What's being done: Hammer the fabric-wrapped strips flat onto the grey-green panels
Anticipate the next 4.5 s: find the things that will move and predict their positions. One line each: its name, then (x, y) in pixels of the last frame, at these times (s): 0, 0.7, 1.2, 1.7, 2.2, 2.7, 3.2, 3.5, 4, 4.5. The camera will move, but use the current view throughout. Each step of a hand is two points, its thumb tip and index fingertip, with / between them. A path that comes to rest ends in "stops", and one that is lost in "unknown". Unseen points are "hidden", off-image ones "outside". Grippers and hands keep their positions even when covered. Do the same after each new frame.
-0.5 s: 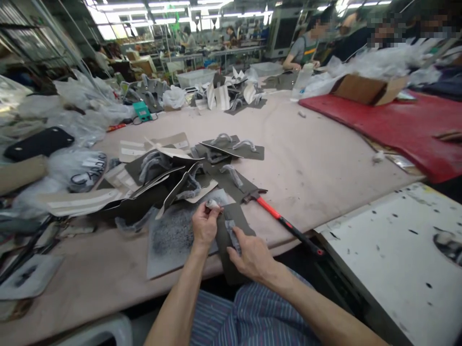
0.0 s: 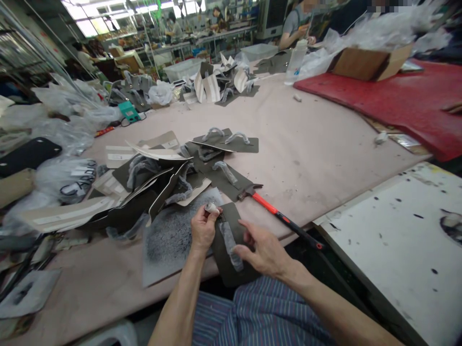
claw hammer with red and black handle: (276, 213) (277, 218) (252, 213) (257, 211) (264, 207) (275, 221) (275, 221) (275, 221) (272, 219) (259, 214)
small metal punch: (212, 209) (216, 209) (216, 214) (217, 212) (218, 213) (186, 206) (208, 213) (211, 215) (214, 217) (218, 219)
grey-green panel with wrapped strip: (232, 245) (233, 246) (233, 250) (233, 247) (233, 247) (227, 245) (233, 253) stops
left hand: (217, 210)/(217, 209) (220, 214)/(220, 210) (221, 216)/(222, 214) (221, 216)/(222, 214) (222, 215)/(221, 210) (197, 207)/(193, 204) (216, 215)/(213, 213) (218, 217)/(217, 216) (220, 220)/(220, 216) (222, 223)/(223, 221)
right hand: (237, 244)/(239, 223) (268, 220)/(267, 219) (250, 214)/(257, 218) (254, 218)/(261, 221) (252, 225)/(244, 213) (233, 239)/(230, 238) (219, 247)/(227, 234) (248, 230)/(250, 221) (270, 222)/(272, 223) (260, 222)/(266, 229)

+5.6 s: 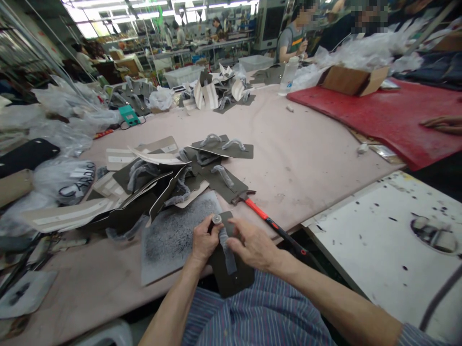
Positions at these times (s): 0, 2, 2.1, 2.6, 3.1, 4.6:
claw hammer with red and black handle: (269, 221) (269, 221) (269, 221) (269, 221) (269, 221) (250, 209)
small metal punch: (216, 221) hidden (199, 217) (200, 216) (195, 213) (212, 211)
grey-green panel with wrapped strip: (224, 180) (224, 180) (224, 180) (222, 176) (225, 240) (228, 246)
right hand: (231, 238)/(230, 224) (190, 202)/(189, 196) (216, 182)/(216, 176) (214, 171)/(212, 160) (223, 245)/(222, 229) (251, 213)/(257, 221)

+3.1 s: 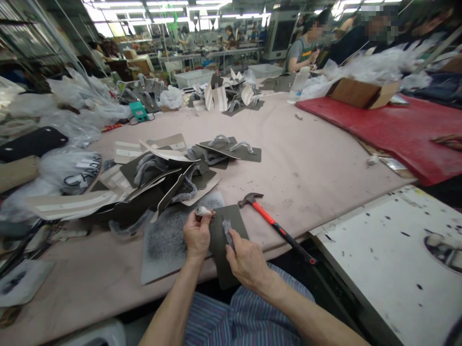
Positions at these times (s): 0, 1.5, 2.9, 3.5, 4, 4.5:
claw hammer with red and black handle: (274, 223) (263, 211) (265, 218) stops
small metal punch: (203, 211) (220, 212) (208, 207) (200, 213) (213, 214) (216, 214)
grey-green panel with wrapped strip: (230, 243) (234, 249) (230, 253) (232, 253) stops
left hand: (210, 213)/(207, 212) (223, 217)/(225, 214) (215, 208)/(213, 209) (210, 214)/(206, 212) (220, 216)/(218, 215) (222, 218)/(222, 217)
right hand: (230, 247)/(229, 231) (264, 216)/(270, 224) (233, 247)/(229, 247) (238, 244)/(234, 230) (227, 254)/(232, 237) (268, 229)/(271, 226)

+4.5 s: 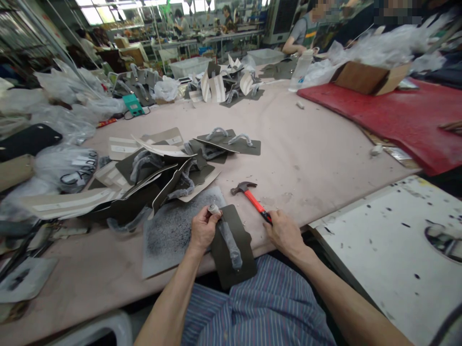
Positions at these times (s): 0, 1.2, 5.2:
right hand: (267, 222)/(269, 219) (268, 230)/(274, 236) (234, 151)/(236, 143)

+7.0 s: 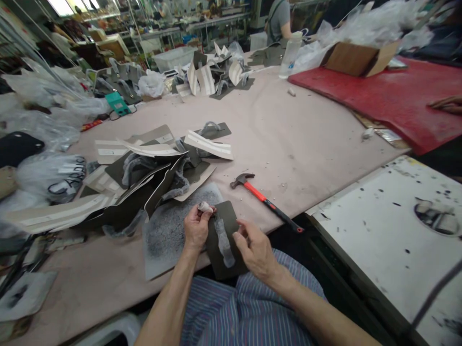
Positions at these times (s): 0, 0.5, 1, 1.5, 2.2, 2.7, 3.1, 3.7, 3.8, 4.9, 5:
claw hammer with red and black handle: (264, 200) (265, 202) (259, 204) (283, 177) (255, 206) (259, 211) (259, 211) (259, 211) (258, 210) (247, 221) (248, 203)
small metal punch: (205, 208) (208, 207) (212, 210) (213, 211) (213, 211) (194, 205) (186, 209) (204, 210) (204, 211) (210, 216) (210, 216)
left hand: (211, 210)/(210, 208) (213, 209)/(214, 208) (216, 214)/(217, 211) (216, 215)/(218, 213) (216, 216)/(217, 213) (198, 201)/(198, 203) (194, 210)/(189, 204) (210, 212)/(209, 211) (210, 213)/(210, 211) (213, 220)/(215, 218) (213, 220)/(215, 217)
right hand: (238, 233)/(236, 222) (272, 212)/(275, 209) (257, 200)/(258, 210) (278, 198)/(282, 204) (256, 214)/(255, 207) (225, 243)/(222, 241) (229, 228)/(230, 224) (238, 223)/(244, 213) (248, 218)/(253, 209) (248, 223)/(256, 228) (249, 213)/(259, 220)

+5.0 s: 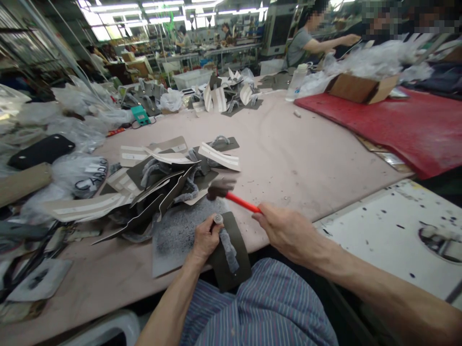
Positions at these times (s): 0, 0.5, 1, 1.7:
claw hammer with red and black handle: (254, 209) (260, 218) (262, 223) (262, 223)
small metal punch: (217, 220) (217, 220) (215, 219) (206, 215)
left hand: (220, 224)/(222, 222) (220, 224)/(222, 222) (221, 220)/(219, 218) (213, 216)/(212, 216)
right hand: (255, 216)/(264, 224) (259, 223)/(264, 230) (222, 254)/(222, 237) (242, 254)/(218, 250)

